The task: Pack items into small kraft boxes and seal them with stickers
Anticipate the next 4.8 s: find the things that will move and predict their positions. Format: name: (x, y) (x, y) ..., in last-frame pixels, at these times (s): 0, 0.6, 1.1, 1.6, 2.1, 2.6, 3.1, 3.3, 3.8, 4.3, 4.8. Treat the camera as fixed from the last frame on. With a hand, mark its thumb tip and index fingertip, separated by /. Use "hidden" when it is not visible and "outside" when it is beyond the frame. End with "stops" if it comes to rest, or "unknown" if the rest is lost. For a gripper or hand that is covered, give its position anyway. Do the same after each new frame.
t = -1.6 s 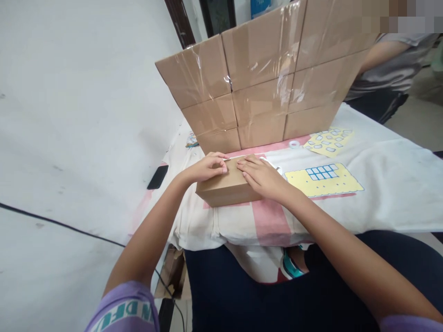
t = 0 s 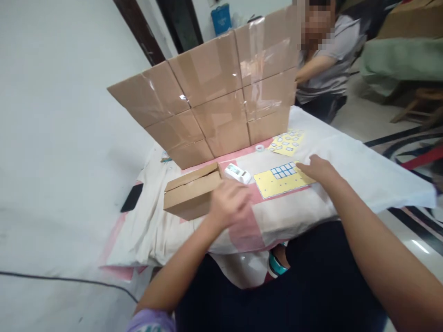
small kraft box: (192, 193) (192, 193) (192, 193) (192, 193) (192, 193) (192, 193) (192, 193) (192, 193) (208, 187) (206, 190) (211, 190)
yellow sheet with grid of blue stickers: (284, 179) (289, 177) (277, 183) (283, 188) (299, 174) stops
small blue-edged sticker: hidden hidden hidden hidden (269, 169) (252, 169) (244, 173) (243, 173) (240, 176) (235, 180) (235, 180)
left hand: (245, 194)/(246, 190) (286, 191)/(282, 175) (292, 171)/(293, 158) (271, 168)/(274, 160) (257, 176)/(262, 183) (187, 182)/(185, 179) (186, 180)/(186, 176) (185, 180)/(183, 173) (184, 181)/(180, 175) (183, 183)/(181, 178) (182, 183)/(179, 179)
right hand: (295, 161)/(305, 158) (298, 166)/(303, 165) (291, 169)/(295, 176) (292, 165)/(298, 170) (263, 176)/(260, 176) (254, 172)/(252, 174) (237, 174)/(233, 175) (234, 175)/(231, 176) (228, 182)/(223, 181) (236, 186)/(232, 181) (236, 188)/(234, 187)

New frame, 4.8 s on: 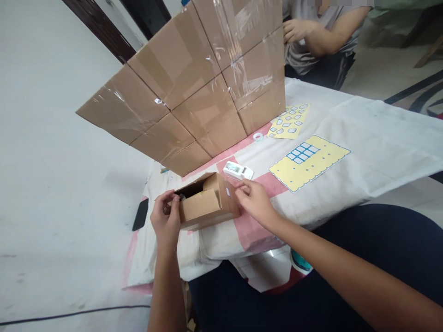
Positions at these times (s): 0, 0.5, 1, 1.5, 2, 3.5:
small kraft box: (206, 201) (200, 204) (185, 217) (180, 224) (173, 225) (182, 224)
left hand: (177, 197)/(174, 192) (177, 198)/(174, 190) (169, 198)/(161, 193) (167, 199)/(159, 194) (169, 203)/(166, 197) (188, 201)/(185, 190)
right hand: (238, 191)/(235, 189) (229, 188)/(225, 174) (216, 180)/(207, 162) (205, 196)/(195, 188) (207, 195)/(203, 195) (207, 196)/(204, 197)

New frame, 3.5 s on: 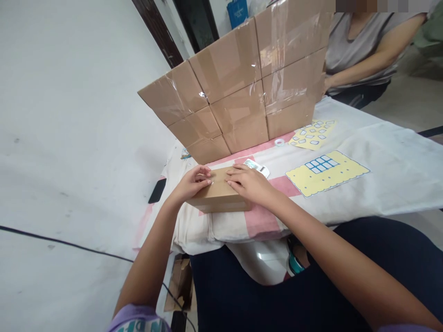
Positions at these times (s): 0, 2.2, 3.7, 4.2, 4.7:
small kraft box: hidden hidden (159, 185) (215, 191) (213, 194)
blue snack packet: hidden hidden hidden (183, 205) (136, 182)
left hand: (213, 182)/(210, 173) (203, 226)/(202, 214) unknown
right hand: (230, 181)/(225, 182) (251, 182)/(234, 172) (176, 224)/(163, 197) (227, 219)/(212, 201) (246, 185)/(231, 177)

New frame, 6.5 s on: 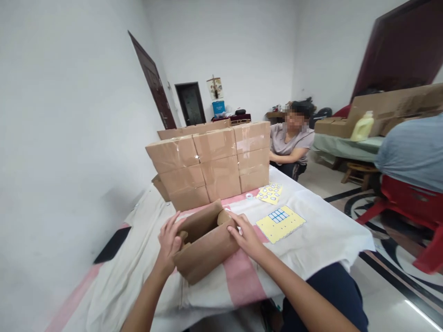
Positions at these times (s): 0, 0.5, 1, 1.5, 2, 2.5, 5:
small kraft box: (206, 242) (213, 237) (198, 239) (198, 238) (197, 239) (197, 239) hidden
left hand: (176, 235)/(185, 221) (220, 254)/(214, 230) (195, 250)/(197, 232) (199, 250)/(198, 231) (199, 253)/(198, 234) (198, 248)/(196, 230) unknown
right hand: (230, 226)/(226, 210) (230, 225)/(229, 219) (258, 203)/(254, 204) (233, 212)/(236, 218) (230, 214)/(233, 214) (237, 214)/(238, 216) (245, 227)/(237, 220)

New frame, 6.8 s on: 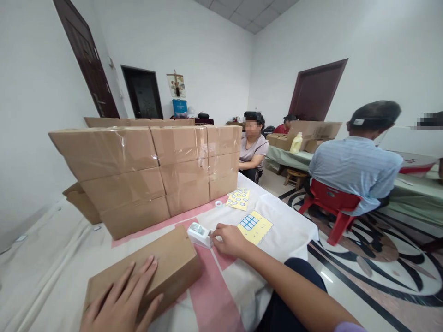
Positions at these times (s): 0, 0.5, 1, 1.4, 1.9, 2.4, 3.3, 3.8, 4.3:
yellow sheet with grid of blue stickers: (254, 227) (254, 227) (254, 227) (254, 227) (254, 227) (254, 227) (254, 227) (265, 237) (223, 227)
left hand: (154, 296)/(154, 263) (152, 287)/(157, 266) stops
right hand: (215, 241)/(210, 240) (216, 237)/(216, 234) (209, 235)/(216, 230) (214, 238)/(214, 235) (213, 243)/(217, 234) (208, 237)/(216, 233) (210, 232)/(219, 228) (261, 236)/(263, 230) (226, 229)/(225, 225)

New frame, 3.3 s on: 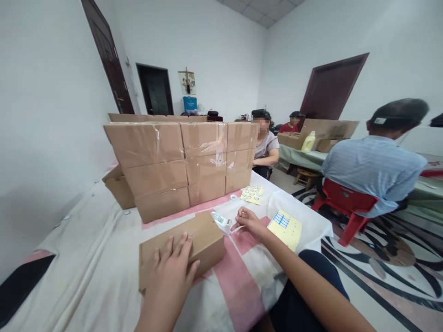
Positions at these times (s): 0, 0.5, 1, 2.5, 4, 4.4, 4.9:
small kraft box: (183, 249) (183, 251) (183, 247) (183, 246) (178, 257) (185, 249) (183, 250)
yellow sheet with grid of blue stickers: (285, 229) (280, 230) (239, 218) (223, 210) (228, 210) stops
left hand: (188, 258)/(191, 241) (190, 259)/(192, 240) (190, 258)/(191, 240) (191, 258)/(192, 241) (148, 254)/(152, 266) (176, 240)/(171, 248) (174, 239)/(173, 228)
right hand: (233, 218)/(240, 217) (277, 227)/(279, 222) (244, 220)/(242, 215) (224, 195)/(226, 190) (196, 240)/(183, 232) stops

